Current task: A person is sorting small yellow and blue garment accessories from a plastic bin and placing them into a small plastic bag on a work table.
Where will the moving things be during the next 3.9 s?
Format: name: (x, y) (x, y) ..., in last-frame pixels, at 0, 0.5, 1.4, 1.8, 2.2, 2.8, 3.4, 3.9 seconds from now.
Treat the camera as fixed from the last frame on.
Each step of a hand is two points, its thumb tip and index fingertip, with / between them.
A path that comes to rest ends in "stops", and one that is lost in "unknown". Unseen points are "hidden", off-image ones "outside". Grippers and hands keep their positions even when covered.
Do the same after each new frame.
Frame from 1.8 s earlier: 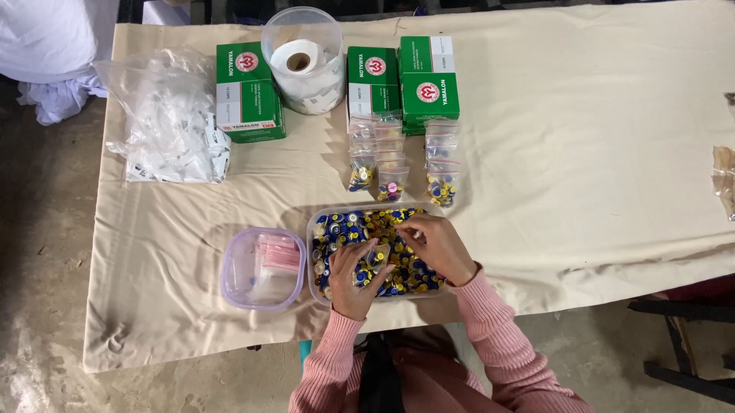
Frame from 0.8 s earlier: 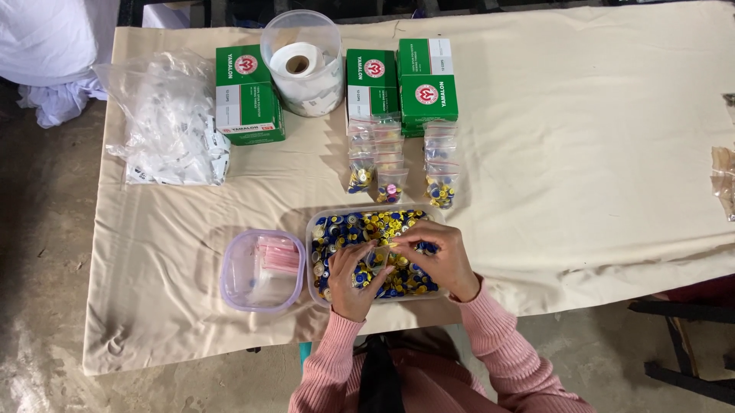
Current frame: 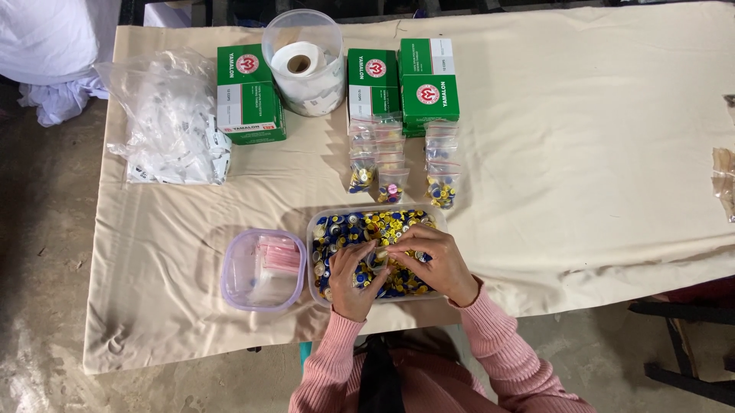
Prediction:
right hand: (391, 250)/(386, 250) (394, 228)/(388, 223) (394, 233)/(389, 229) (394, 244)/(387, 238) (384, 251)/(381, 245) (379, 256)/(375, 245) (374, 260)/(371, 249) (403, 253)/(406, 254)

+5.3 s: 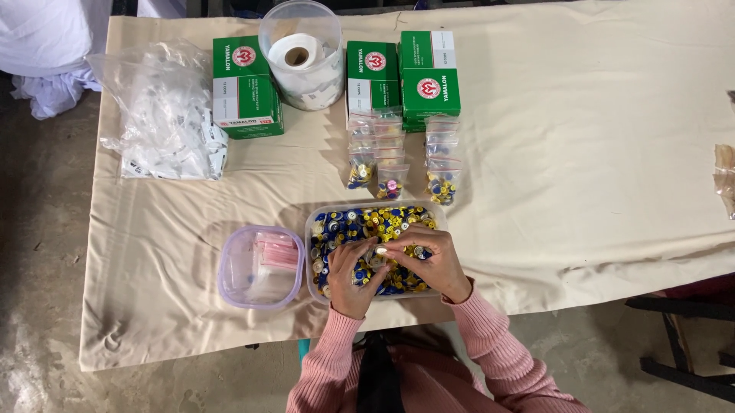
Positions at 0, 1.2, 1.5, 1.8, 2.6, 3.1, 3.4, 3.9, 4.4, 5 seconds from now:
small yellow button: hidden hidden (402, 236) (397, 244) (386, 248) (383, 245) (385, 243) hidden hidden hidden
right hand: (388, 250)/(383, 245) (388, 249)/(387, 248) (400, 238)/(397, 235) (396, 246)/(390, 242) (386, 251)/(382, 244) (384, 244)/(380, 245) (388, 242)/(382, 243) (386, 249)/(381, 245) (403, 227)/(400, 219) (396, 242)/(396, 239)

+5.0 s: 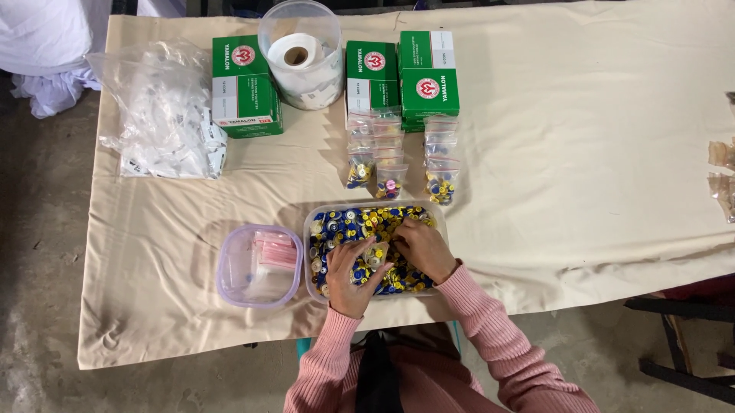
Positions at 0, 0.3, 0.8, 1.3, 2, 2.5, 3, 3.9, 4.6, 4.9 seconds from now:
small yellow button: hidden hidden hidden hidden hidden hidden (397, 234) (380, 247) hidden hidden
right hand: (395, 241)/(395, 239) (400, 233)/(397, 228) (390, 247)/(381, 242) (383, 248)/(379, 243) (396, 248)/(397, 243) (398, 246)/(398, 246) (394, 235)/(394, 232) (381, 247)/(379, 244) (400, 246)/(403, 243) (397, 248)/(398, 246)

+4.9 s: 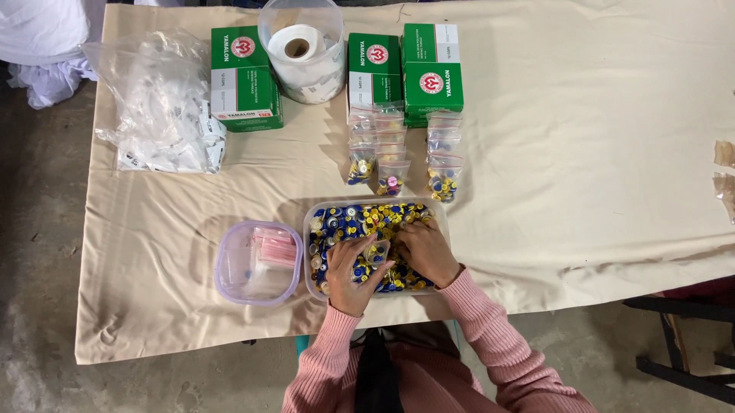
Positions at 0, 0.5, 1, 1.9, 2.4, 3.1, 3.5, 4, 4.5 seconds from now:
small clear zip bag of buttons: (374, 252) (374, 251) (374, 252) (374, 250) (376, 238) (387, 248) (390, 244) (392, 255) (389, 251)
left hand: (390, 259)/(375, 236) (390, 258)/(374, 234) (390, 258)/(375, 237) (386, 257)/(372, 234) (382, 240)/(369, 217) (373, 227)/(379, 230) (385, 234)/(381, 226) (386, 244)/(389, 257) (391, 249)/(393, 244)
right hand: (397, 246)/(399, 243) (401, 232)/(400, 230) (392, 238)/(384, 234) (395, 239)/(391, 232) (377, 255)/(377, 237) (391, 236)/(396, 246) (393, 230)/(394, 241) (400, 244)/(403, 215) (394, 242)/(391, 237)

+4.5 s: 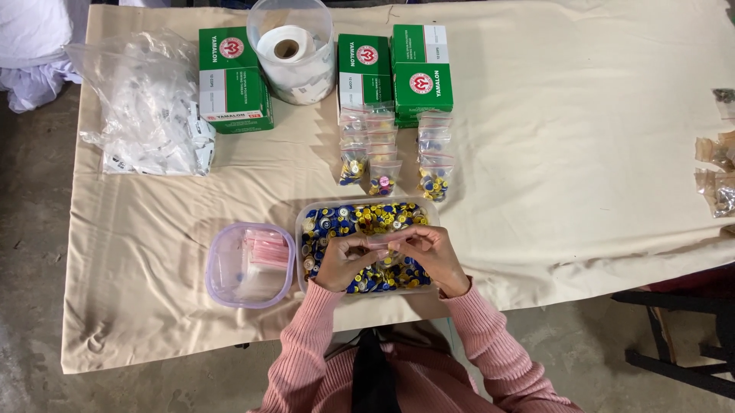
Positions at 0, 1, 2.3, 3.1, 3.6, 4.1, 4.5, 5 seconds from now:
small clear zip bag of buttons: (382, 251) (338, 168) (314, 94) (309, 106) stops
small clear zip bag: hidden hidden hidden hidden (241, 258) (387, 251) (389, 237) (379, 245)
left hand: (384, 249)/(386, 244) (319, 169)/(318, 166) (312, 110)/(299, 95) (259, 252)/(253, 235) (234, 265)/(240, 250) (379, 270)/(381, 268) (371, 253)/(377, 251) (392, 262)/(383, 263)
right hand: (387, 242)/(384, 237) (413, 227)/(413, 219) (442, 230)/(439, 231) (451, 229)/(449, 230) (448, 235)/(447, 234) (391, 253)/(401, 243) (402, 239)/(408, 237) (392, 256)/(387, 262)

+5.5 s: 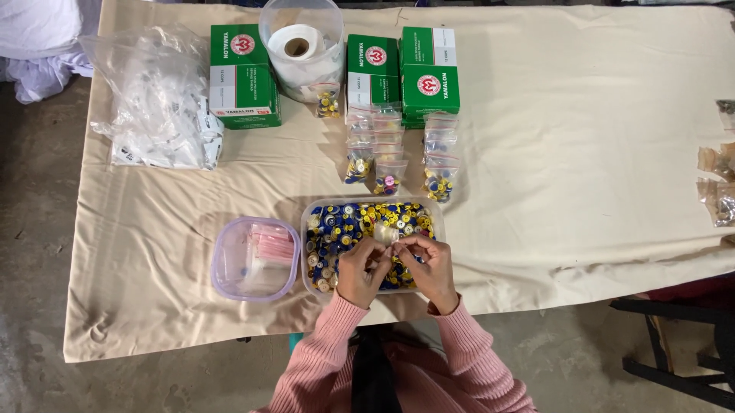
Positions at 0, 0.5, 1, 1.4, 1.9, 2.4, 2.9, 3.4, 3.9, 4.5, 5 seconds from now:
small blue button: hidden hidden hidden hidden hidden hidden hidden (407, 242) (395, 239) (388, 238) hidden
left hand: (386, 249)/(383, 259) (388, 255)/(384, 258) (388, 250)/(385, 260) (376, 234)/(373, 211) (395, 251)/(386, 220) (389, 242)/(386, 229) (387, 238)/(372, 222) (389, 240)/(374, 224) (392, 243)/(381, 225) (389, 248)/(379, 230) (385, 239)/(367, 223)
right hand: (397, 247)/(392, 245) (394, 245)/(393, 243) (399, 240)/(389, 239) (408, 250)/(403, 243) (411, 244)/(413, 231) (400, 248)/(398, 238) (401, 271)/(400, 264) (409, 246)/(408, 240) (399, 241)/(397, 235) (393, 237)/(393, 232) (400, 254)/(400, 254)

